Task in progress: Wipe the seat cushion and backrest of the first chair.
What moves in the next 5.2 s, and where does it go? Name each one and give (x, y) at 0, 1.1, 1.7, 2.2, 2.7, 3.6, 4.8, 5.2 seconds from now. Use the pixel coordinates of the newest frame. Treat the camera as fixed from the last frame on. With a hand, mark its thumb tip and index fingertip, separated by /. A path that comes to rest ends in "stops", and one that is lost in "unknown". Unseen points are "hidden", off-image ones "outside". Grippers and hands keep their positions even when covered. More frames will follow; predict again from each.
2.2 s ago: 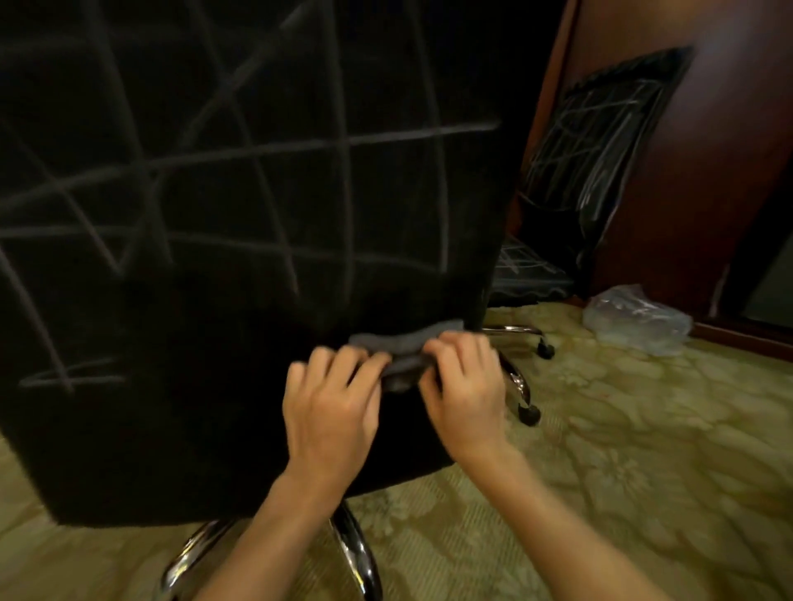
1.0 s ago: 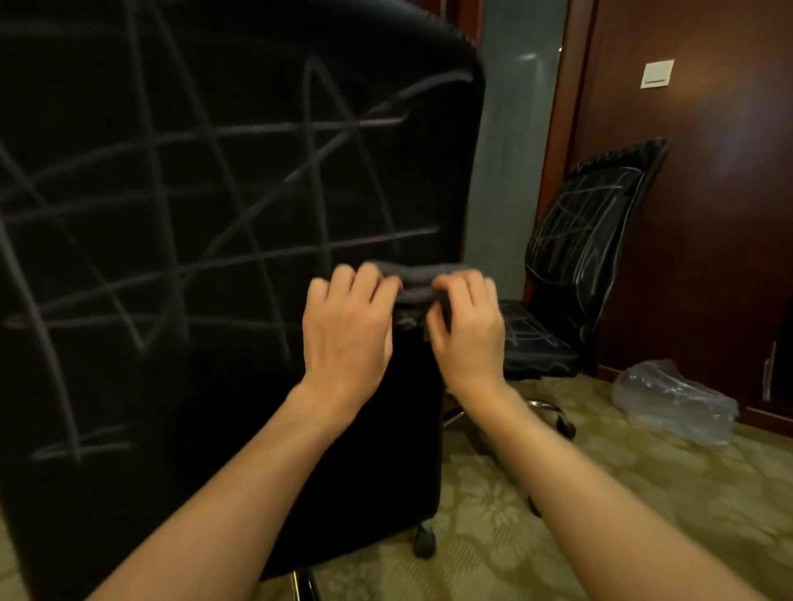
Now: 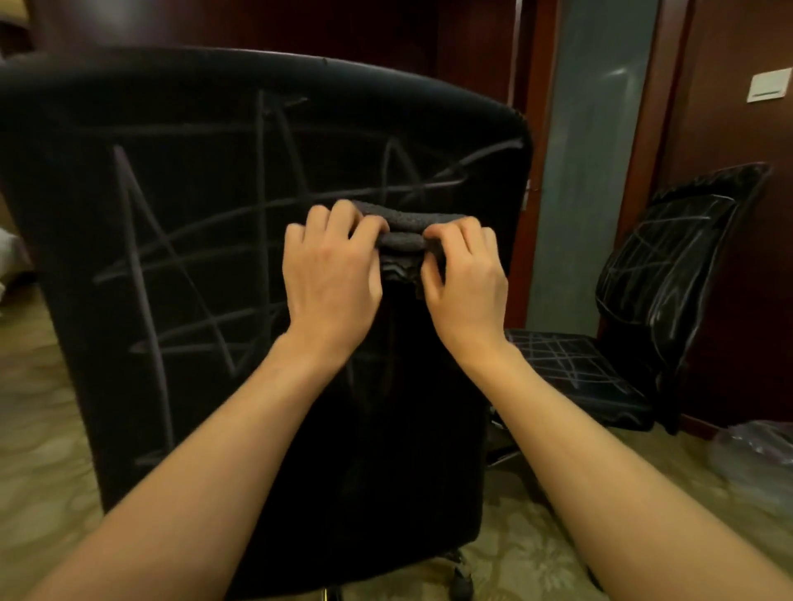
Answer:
folded grey cloth: (401, 237) (438, 317) (460, 294) (472, 239) (477, 206) (454, 257) (444, 190) (433, 224)
left hand: (365, 245)/(370, 225) (406, 335)/(412, 312) (428, 305)/(435, 288) (439, 249)/(444, 233) (447, 216)/(451, 198) (422, 270)/(427, 252) (409, 191)/(408, 183) (392, 227)/(402, 210)
right hand: (432, 258)/(431, 235) (462, 327)/(459, 309) (478, 308)/(480, 289) (493, 249)/(494, 233) (491, 228)/(496, 204) (476, 271)/(477, 255) (467, 196)/(467, 183) (456, 236)/(455, 222)

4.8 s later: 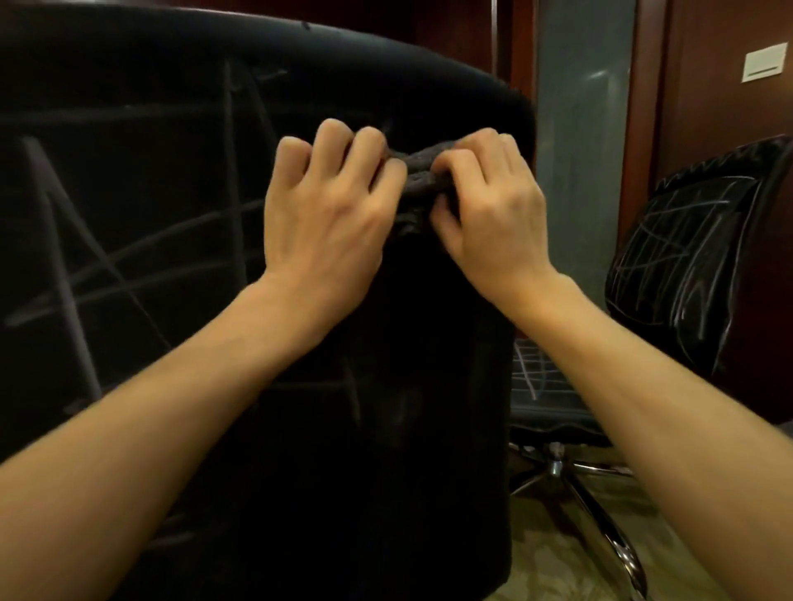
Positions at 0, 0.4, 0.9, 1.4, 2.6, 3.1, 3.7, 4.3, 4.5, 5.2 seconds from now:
folded grey cloth: (419, 181) (409, 226) (407, 341) (419, 312) (362, 226) (351, 93) (303, 87) (301, 116) (328, 344) (337, 401)
left hand: (374, 185)/(372, 176) (357, 233)/(369, 211) (360, 345)/(371, 328) (374, 323)/(384, 307) (316, 243)/(319, 224) (301, 90)/(298, 81) (252, 75)/(247, 51) (255, 116)/(251, 97) (291, 368)/(298, 338) (304, 422)/(311, 399)
right hand: (449, 187)/(447, 171) (440, 239)/(438, 221) (438, 345)/(433, 332) (451, 325)/(447, 311) (402, 238)/(394, 219) (400, 111)/(391, 94) (358, 102)/(346, 78) (351, 139)/(347, 109) (364, 351)/(361, 330) (369, 404)/(363, 397)

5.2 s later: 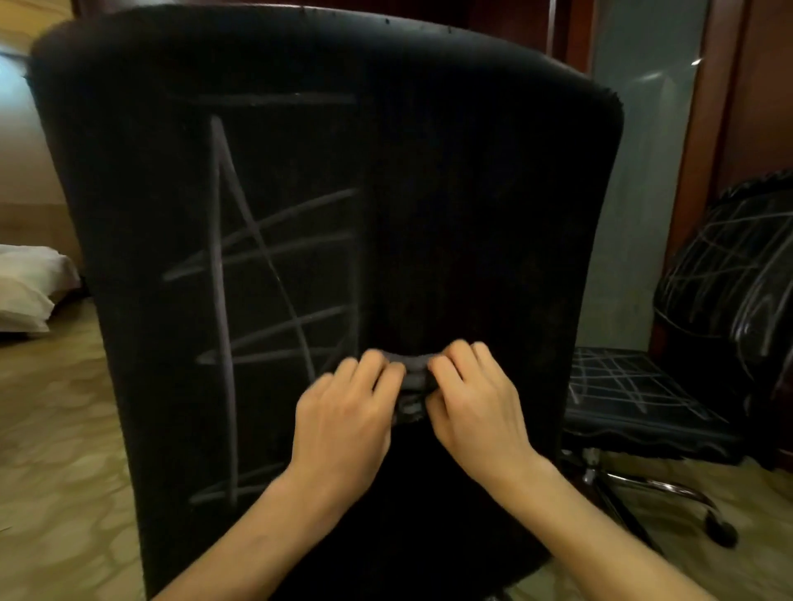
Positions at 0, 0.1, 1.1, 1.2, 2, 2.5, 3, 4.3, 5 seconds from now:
folded grey cloth: (414, 379) (417, 324) (363, 241) (376, 285) (402, 229) (408, 142) (379, 274) (333, 283) (283, 414)
black swivel office chair: (341, 322) (341, 322) (353, 325) (355, 325) (368, 316) (357, 315) (349, 315) (361, 322) (361, 322)
left hand: (381, 397)/(391, 376) (384, 337)/(388, 318) (335, 254)/(333, 237) (352, 300)/(352, 283) (360, 240)/(361, 222) (361, 148)/(362, 129) (349, 283)/(349, 270) (303, 287)/(300, 269) (261, 435)/(264, 415)
right hand: (444, 385)/(438, 378) (446, 330)/(443, 323) (401, 251)/(396, 235) (412, 281)/(404, 270) (415, 251)/(416, 224) (430, 161)/(431, 136) (409, 284)/(406, 266) (373, 292)/(367, 274) (331, 407)/(321, 402)

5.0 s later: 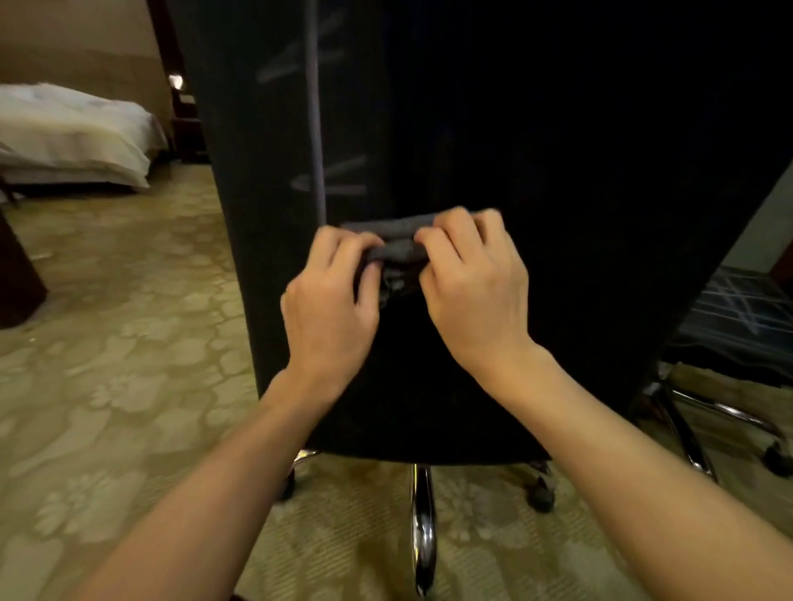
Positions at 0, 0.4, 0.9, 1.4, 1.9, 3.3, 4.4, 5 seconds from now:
folded grey cloth: (395, 245) (314, 328) (304, 252) (310, 231) (329, 209) outside outside outside
black swivel office chair: (465, 174) (465, 174) (465, 174) (465, 174) (465, 174) (489, 167) (483, 182) (486, 178)
left hand: (374, 262)/(375, 245) (295, 337)/(301, 321) (276, 261)/(281, 246) (285, 240)/(289, 227) (298, 215)/(304, 205) (197, 26)/(199, 2) outside outside
right hand: (445, 244)/(433, 239) (349, 332)/(341, 323) (343, 256)/(337, 243) (350, 226)/(343, 223) (362, 206)/(360, 202) outside outside outside

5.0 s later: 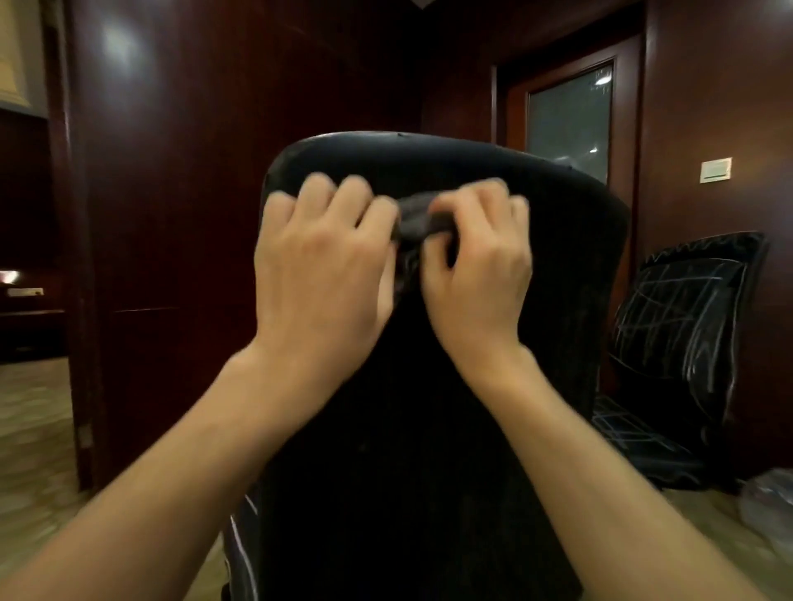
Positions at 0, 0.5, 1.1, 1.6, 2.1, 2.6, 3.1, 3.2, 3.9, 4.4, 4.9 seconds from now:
folded grey cloth: (416, 223) (368, 413) (320, 382) (290, 570) (211, 454) (311, 254) (504, 305) (529, 283) (543, 317) (411, 220) (318, 228)
black swivel office chair: (428, 384) (416, 400) (412, 402) (407, 395) (387, 381) (385, 412) (371, 392) (370, 388) (416, 378) (459, 404) (443, 406)
left hand: (381, 237)/(371, 223) (341, 434)/(336, 421) (294, 406)/(286, 389) (270, 600)/(271, 575) (194, 483)/(196, 460) (281, 271)/(277, 252) (466, 331)/(466, 314) (493, 299)/(492, 287) (522, 328)/(502, 320) (379, 239)/(365, 219) (287, 247)/(270, 224)
right hand: (443, 229)/(435, 217) (397, 407)/(390, 400) (354, 379)/(347, 372) (308, 577)/(303, 560) (247, 465)/(243, 451) (353, 257)/(346, 247) (529, 315)/(523, 299) (552, 296)/(548, 276) (545, 325)/(540, 312) (445, 236)/(438, 213) (367, 239)/(359, 217)

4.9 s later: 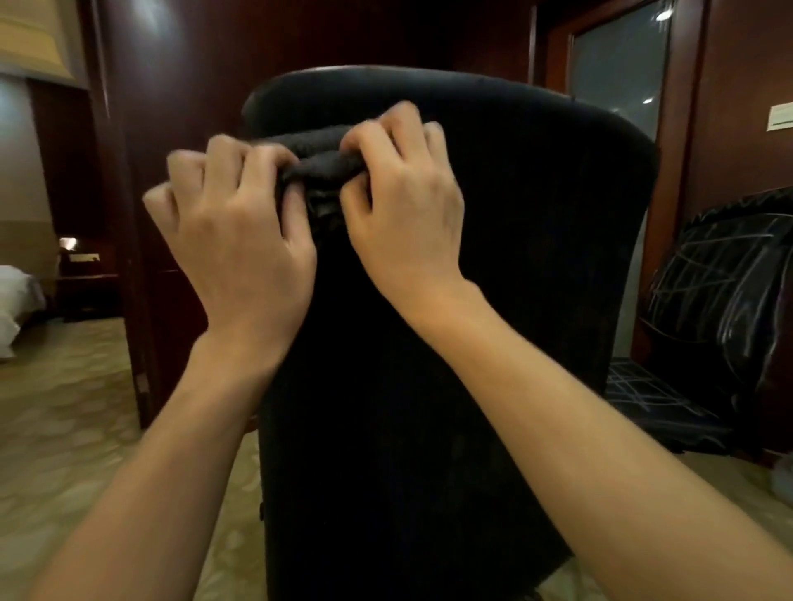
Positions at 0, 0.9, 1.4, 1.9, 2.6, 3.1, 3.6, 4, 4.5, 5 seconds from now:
folded grey cloth: (318, 166) (269, 408) (344, 517) (370, 543) outside outside outside outside outside outside
black swivel office chair: (440, 341) (409, 342) (429, 379) (430, 414) (423, 425) (439, 443) (443, 449) (436, 444) (434, 441) (422, 495)
left hand: (289, 184)/(274, 163) (247, 409)/(246, 396) (319, 526)/(315, 512) (348, 565)/(340, 551) outside outside outside outside outside outside
right hand: (366, 177)/(359, 155) (312, 413)/(305, 389) (378, 517)/(376, 490) (399, 533)/(398, 513) outside outside (461, 589)/(461, 573) outside outside outside

